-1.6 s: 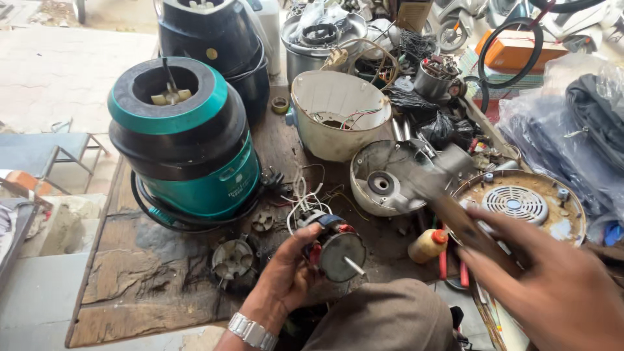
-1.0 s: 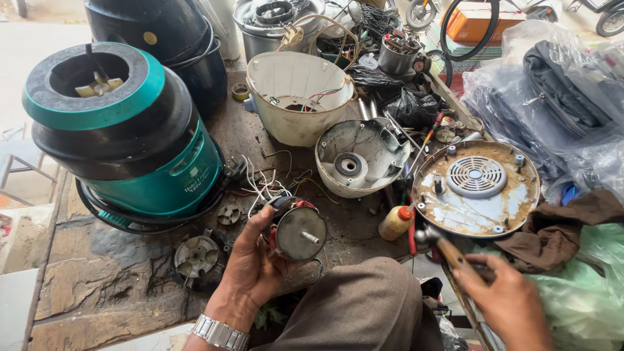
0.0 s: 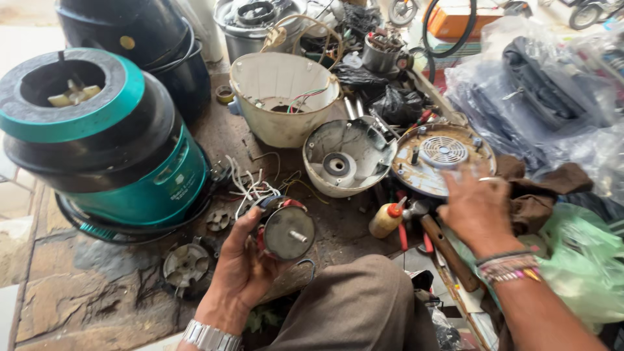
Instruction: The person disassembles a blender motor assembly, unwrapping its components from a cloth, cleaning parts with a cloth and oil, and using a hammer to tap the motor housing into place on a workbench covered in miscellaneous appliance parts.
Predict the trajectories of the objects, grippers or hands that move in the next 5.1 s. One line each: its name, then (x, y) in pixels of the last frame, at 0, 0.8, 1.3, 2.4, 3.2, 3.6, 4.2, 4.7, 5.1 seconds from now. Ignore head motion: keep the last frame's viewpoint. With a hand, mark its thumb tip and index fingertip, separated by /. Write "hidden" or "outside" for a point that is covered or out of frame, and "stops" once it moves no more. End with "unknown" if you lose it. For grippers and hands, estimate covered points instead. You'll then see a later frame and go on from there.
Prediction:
blender motor with white wires: (283, 228) (289, 232) (290, 231) (302, 237) (298, 234) (285, 221) (303, 218) (299, 219) (303, 215)
pale blue vented base plate: (445, 159) (430, 130) (413, 154) stops
brown cloth: (534, 193) (533, 193) outside hidden hidden hidden hidden hidden hidden
left hand: (254, 212)/(276, 208) (259, 217)/(278, 211) (262, 214)/(281, 210) (265, 209)/(301, 212) (279, 228)/(296, 215) (290, 235)/(264, 195) (312, 249)/(278, 184) (310, 250)/(282, 183) (313, 248)/(284, 177)
right hand: (444, 197)/(448, 178) (464, 167)/(482, 154) (529, 196)/(565, 141) (289, 265)/(326, 198) (285, 268)/(318, 203) (291, 268)/(324, 208) (311, 260)/(329, 216) (323, 252)/(310, 243) (337, 247)/(311, 244)

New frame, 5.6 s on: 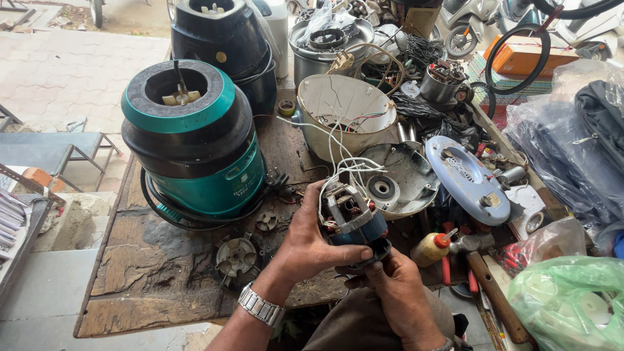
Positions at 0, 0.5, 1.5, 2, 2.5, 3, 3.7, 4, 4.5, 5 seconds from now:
blender motor with white wires: (355, 222) (358, 221) (353, 222) (347, 217) (269, 185) (316, 229) (330, 247) (339, 236) (346, 233) (348, 232)
left hand: (369, 255)/(346, 184) (370, 257)/(346, 181) (365, 258)/(344, 184) (363, 246)/(337, 179) (278, 203)/(262, 162) (326, 247)/(305, 210) (346, 264)/(316, 217) (357, 256)/(320, 206) (365, 255)/(322, 206) (365, 254)/(327, 208)
right hand: (371, 259)/(355, 249) (360, 261)/(371, 232) (369, 261)/(354, 248) (392, 248)/(347, 246) (361, 241)/(361, 233) (366, 259)/(356, 249) (390, 236)/(390, 238) (378, 224)/(379, 207) (370, 217)/(379, 198) (364, 215)/(372, 195)

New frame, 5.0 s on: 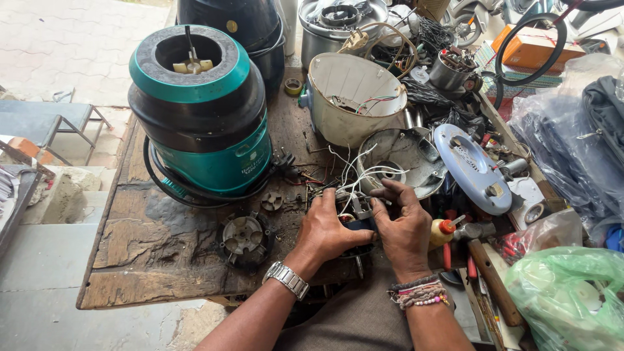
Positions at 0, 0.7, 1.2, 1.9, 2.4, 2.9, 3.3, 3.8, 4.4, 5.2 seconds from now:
blender motor with white wires: (355, 216) (356, 215) (355, 215) (354, 214) (354, 213) (366, 217) stops
left hand: (371, 238)/(333, 191) (371, 236)/(332, 190) (372, 236)/(333, 192) (371, 236)/(336, 194) (373, 237)/(334, 198) (383, 237)/(342, 197) (387, 238)/(343, 198) (387, 238)/(342, 199) stops
right hand: (373, 199)/(383, 180) (374, 208)/(390, 180) (376, 203)/(375, 191) (368, 202)/(367, 191) (370, 201)/(370, 187) (381, 204)/(381, 194) (383, 204)/(382, 194) (383, 206)/(382, 195) (388, 201)/(385, 200) (386, 208)/(387, 199)

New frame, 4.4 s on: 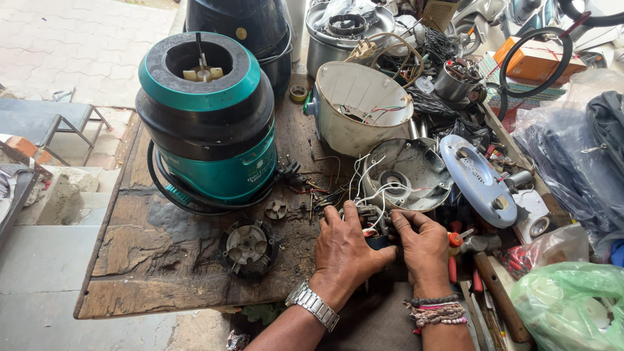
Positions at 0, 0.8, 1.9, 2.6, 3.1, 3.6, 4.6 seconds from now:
right hand: (394, 213)/(391, 211) (392, 219)/(393, 210) (395, 218)/(397, 208) (401, 213)/(405, 205) (404, 213)/(406, 208) (391, 220)/(390, 209) (392, 218)/(393, 208)

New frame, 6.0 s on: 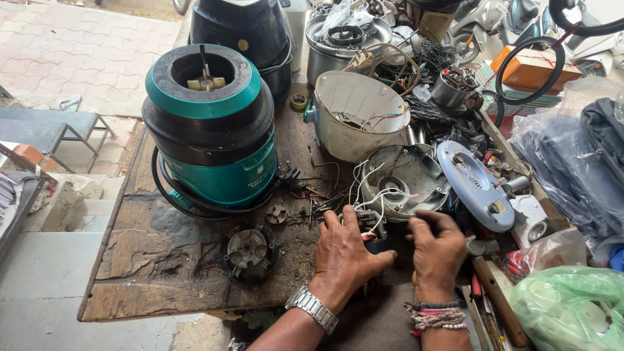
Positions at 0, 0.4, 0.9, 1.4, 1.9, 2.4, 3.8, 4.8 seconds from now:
blender motor with white wires: (372, 235) (365, 240) (359, 239) (352, 225) (342, 143) (343, 192) (346, 199) (344, 200)
left hand: (393, 259)/(346, 211) (387, 250)/(338, 212) (377, 237)/(333, 213) (324, 208)/(347, 205) (305, 130)/(325, 126) (320, 174)/(334, 173) (330, 182)/(339, 181) (336, 184)/(341, 185)
right hand: (414, 218)/(417, 212) (401, 231)/(404, 221) (356, 275)/(388, 229) (342, 253)/(392, 205) (376, 243)/(378, 233) (355, 256)/(363, 243) (391, 220)/(394, 216) (381, 224)/(386, 209)

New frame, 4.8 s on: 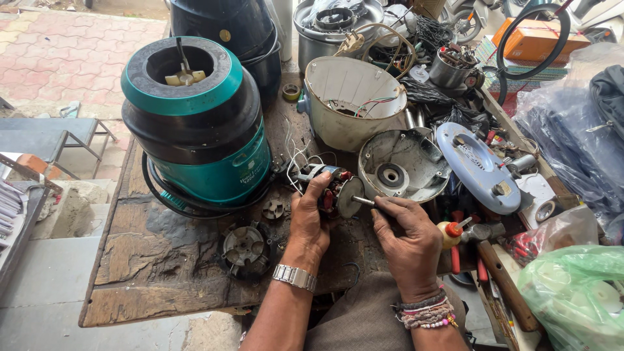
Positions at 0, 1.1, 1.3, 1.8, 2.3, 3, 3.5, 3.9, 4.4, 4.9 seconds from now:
blender motor with white wires: (335, 191) (340, 192) (340, 191) (344, 193) (346, 195) (351, 196) (352, 197) (351, 195) (351, 195) (357, 199)
left hand: (325, 175)/(332, 176) (329, 175)/(334, 176) (329, 174)/(335, 177) (331, 176)/(341, 177) (336, 178)/(346, 180) (341, 178)/(349, 180) (341, 179)/(350, 180) (339, 177)/(347, 178) (319, 173)/(341, 173) (322, 174)/(349, 173)
right hand: (374, 213)/(378, 198) (378, 213)/(381, 194) (375, 212)/(379, 194) (366, 213)/(374, 193) (368, 211)/(376, 203) (374, 210)/(398, 190) (372, 212)/(398, 190) (392, 209)/(420, 193) (343, 230)/(395, 171) (346, 224)/(396, 171)

